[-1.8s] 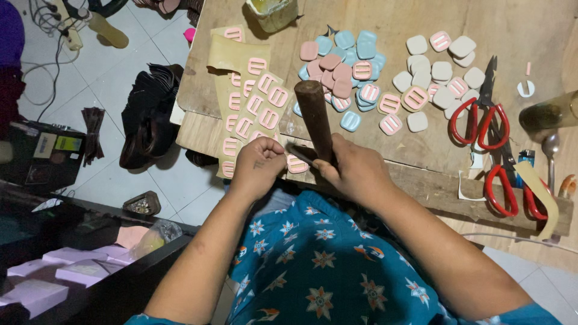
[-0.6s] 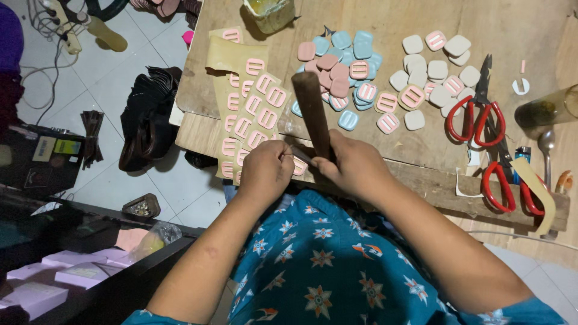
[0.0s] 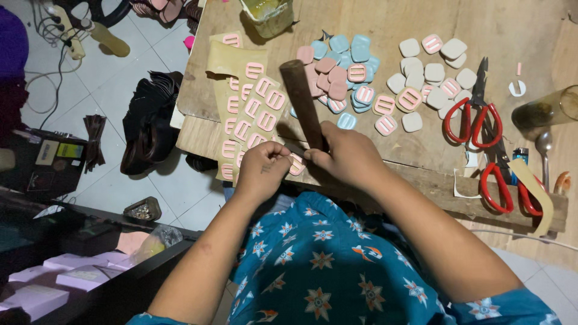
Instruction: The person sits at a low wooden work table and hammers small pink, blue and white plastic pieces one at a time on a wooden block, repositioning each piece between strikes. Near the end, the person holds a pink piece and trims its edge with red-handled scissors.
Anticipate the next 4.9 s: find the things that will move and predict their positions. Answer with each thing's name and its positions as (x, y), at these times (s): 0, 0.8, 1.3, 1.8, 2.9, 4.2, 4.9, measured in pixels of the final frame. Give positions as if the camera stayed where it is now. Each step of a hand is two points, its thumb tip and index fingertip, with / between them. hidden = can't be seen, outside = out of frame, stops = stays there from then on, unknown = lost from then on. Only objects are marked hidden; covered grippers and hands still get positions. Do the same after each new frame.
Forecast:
hammer with wooden handle: (305, 114) (293, 124) (405, 169) (387, 193) (373, 168) (371, 194) (386, 180)
pink buckle piece: (294, 163) (297, 164) (309, 168) (322, 167) (323, 166) (328, 171) (320, 161)
left hand: (292, 156)/(292, 153) (292, 165)/(287, 163) (302, 166)/(298, 161) (315, 180)/(315, 170) (326, 181)/(320, 177) (328, 186)/(324, 162) (313, 160)/(314, 149)
right hand: (308, 155)/(321, 140) (312, 162)/(320, 145) (364, 183)/(371, 149) (383, 183)/(375, 168) (362, 174)/(360, 158) (358, 196)/(357, 176) (378, 178)/(370, 175)

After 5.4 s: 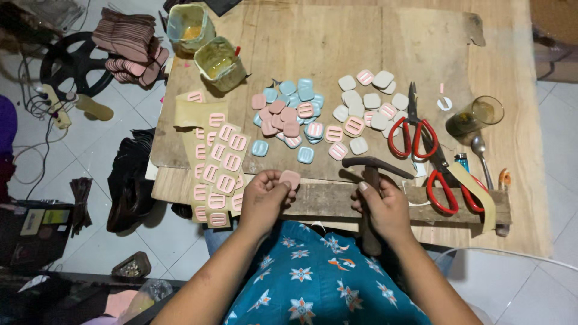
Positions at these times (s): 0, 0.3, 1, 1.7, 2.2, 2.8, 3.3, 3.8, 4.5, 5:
hammer with wooden handle: (371, 192) (368, 195) (378, 201) (376, 206) (376, 206) (361, 212) (323, 197) (252, 129) (261, 143) (263, 143)
pink buckle piece: (289, 180) (303, 170) (294, 159) hidden hidden (291, 116) stops
pink buckle piece: (334, 134) (334, 134) (334, 134) (334, 134) (302, 160) (265, 191) (266, 191) stops
left hand: (287, 184)/(286, 177) (304, 173)/(302, 166) (292, 158)/(293, 151) (329, 139)/(333, 119) (330, 144)/(333, 128) (260, 188)/(263, 186) (266, 190)/(267, 185) (268, 185)/(266, 184) (264, 186)/(262, 182) (262, 189)/(261, 191)
right hand: (363, 184)/(359, 180) (359, 186)/(355, 183) (368, 194)/(366, 189) (367, 201)/(364, 197) (367, 199)/(363, 197) (362, 214)/(348, 186) (325, 208)/(312, 180) (267, 165)/(276, 147) (276, 180)/(289, 164) (276, 183)/(285, 165)

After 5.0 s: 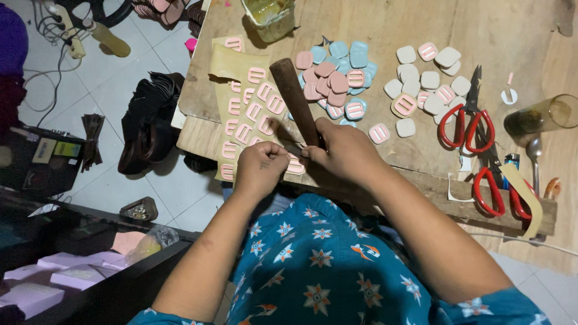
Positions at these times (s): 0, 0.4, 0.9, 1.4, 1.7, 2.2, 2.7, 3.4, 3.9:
hammer with wooden handle: (298, 108) (296, 107) (301, 114) (287, 107) (291, 114) (300, 115) (307, 116) (312, 114) (297, 122)
right hand: (305, 153)/(317, 136) (306, 150)/(316, 134) (311, 156)/(323, 138) (302, 147)/(313, 130) (308, 155)/(322, 139) (308, 157)/(322, 142) (311, 159)/(324, 142) (309, 158)/(319, 138) (310, 163)/(322, 148)

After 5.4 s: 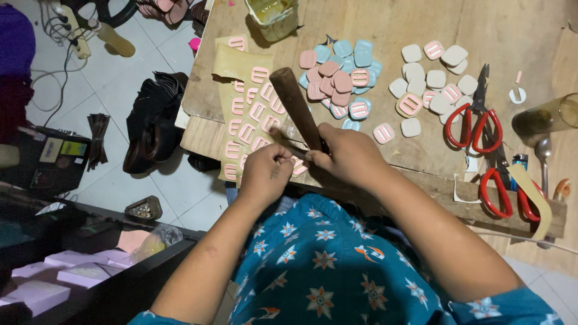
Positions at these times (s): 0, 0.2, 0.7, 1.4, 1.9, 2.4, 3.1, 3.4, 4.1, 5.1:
hammer with wooden handle: (299, 115) (302, 123) (310, 122) (309, 124) (310, 122) (297, 110) (308, 112) (312, 119) (304, 121) (307, 113)

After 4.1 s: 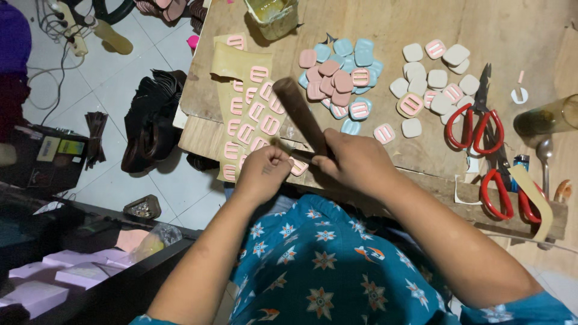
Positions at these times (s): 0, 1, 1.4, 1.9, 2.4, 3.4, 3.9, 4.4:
hammer with wooden handle: (303, 121) (307, 113) (314, 123) (314, 117) (312, 116) (295, 114) (291, 111) (281, 117)
left hand: (296, 157)/(292, 158) (295, 159)/(293, 160) (286, 156)/(289, 152) (293, 157)/(294, 155) (294, 159)/(293, 157) (291, 164)/(289, 163) (294, 171)/(288, 166) (295, 170)/(289, 167)
right hand: (315, 162)/(330, 147) (312, 159)/(325, 142) (316, 165)/(331, 151) (313, 161)/(328, 148) (310, 159)/(322, 144) (310, 161)/(321, 145) (305, 157)/(318, 141) (312, 159)/(315, 142)

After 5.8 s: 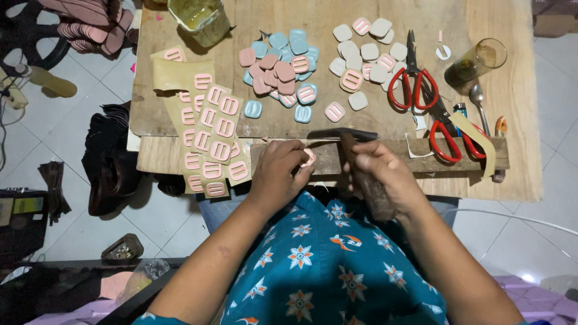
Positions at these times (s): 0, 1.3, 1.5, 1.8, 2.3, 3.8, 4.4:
pink buckle piece: (307, 158) (322, 158) stops
left hand: (310, 168)/(306, 159) (325, 171)/(320, 163) (325, 172)/(319, 165) (326, 172)/(319, 165) (325, 172)/(319, 162) (329, 174)/(320, 164) (326, 170)/(320, 166)
right hand: (359, 158)/(352, 146) (363, 182)/(369, 159) (359, 186)/(360, 165) (352, 179)/(355, 165) (362, 177)/(363, 158) (358, 190)/(358, 174) (360, 192)/(360, 174)

